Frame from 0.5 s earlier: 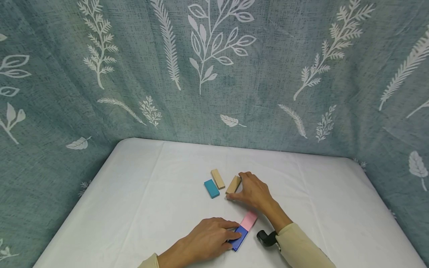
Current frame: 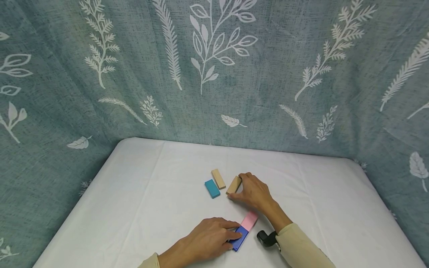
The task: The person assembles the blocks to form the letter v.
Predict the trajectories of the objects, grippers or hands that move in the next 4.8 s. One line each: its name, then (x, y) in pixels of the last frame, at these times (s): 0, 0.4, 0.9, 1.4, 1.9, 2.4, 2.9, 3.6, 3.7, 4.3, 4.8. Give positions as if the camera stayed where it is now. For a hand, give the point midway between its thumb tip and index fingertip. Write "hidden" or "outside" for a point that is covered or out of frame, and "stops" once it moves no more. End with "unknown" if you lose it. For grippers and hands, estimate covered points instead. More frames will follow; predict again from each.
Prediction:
plain wooden block: (234, 185) (235, 185) (237, 183) (241, 183) (245, 186) (249, 190) (256, 195) (260, 202) stops
right hand: (239, 184) (239, 184) (243, 181) (246, 182) (250, 184) (254, 188) (260, 193) (264, 201) stops

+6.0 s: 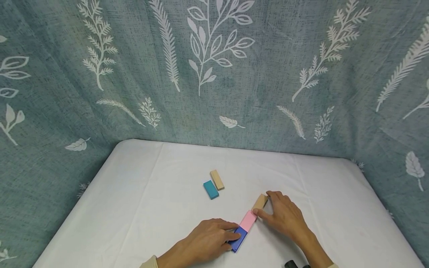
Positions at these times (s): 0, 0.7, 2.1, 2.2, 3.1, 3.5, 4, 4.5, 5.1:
left hand: (241, 237) (235, 229) (216, 198) (215, 196) (212, 185) (213, 185) (216, 187) stops
right hand: (264, 199) (258, 203) (245, 216) (245, 217) unknown

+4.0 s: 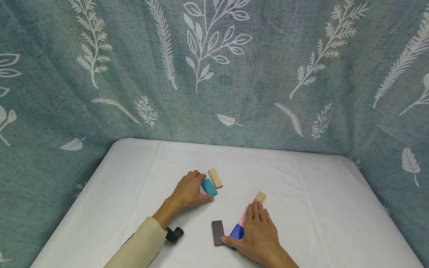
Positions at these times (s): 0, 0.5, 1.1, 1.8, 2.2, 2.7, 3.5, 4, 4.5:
teal block: (210, 187) (209, 186) (210, 187) (213, 193) (215, 200) (216, 208) stops
left hand: (214, 185) (215, 185) (215, 185) (218, 191) (221, 197) (222, 205) stops

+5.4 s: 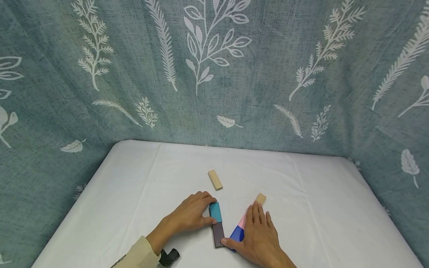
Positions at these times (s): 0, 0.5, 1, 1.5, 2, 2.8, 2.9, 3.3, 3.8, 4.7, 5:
left hand: (222, 208) (222, 207) (225, 216) (224, 219) (224, 221) (224, 209) (223, 207) (220, 195) (216, 185) (219, 179) (220, 180)

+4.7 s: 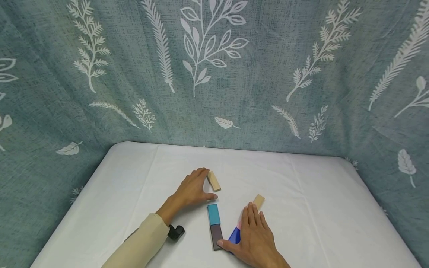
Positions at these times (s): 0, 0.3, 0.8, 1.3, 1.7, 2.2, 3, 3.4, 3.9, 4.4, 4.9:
plain wooden block: (214, 181) (214, 181) (213, 181) (213, 181) (212, 180) (213, 186) (212, 194) stops
left hand: (218, 181) (219, 181) (218, 179) (218, 179) (217, 178) (217, 184) (216, 191) (215, 190) (215, 190) (215, 191) (216, 196)

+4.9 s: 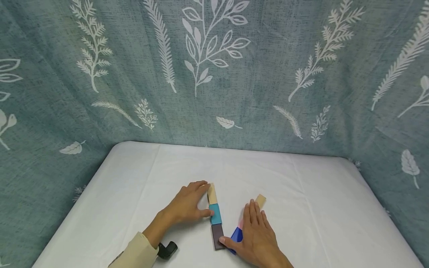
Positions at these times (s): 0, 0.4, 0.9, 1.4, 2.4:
left hand: (218, 196) (225, 210) (225, 216) unknown

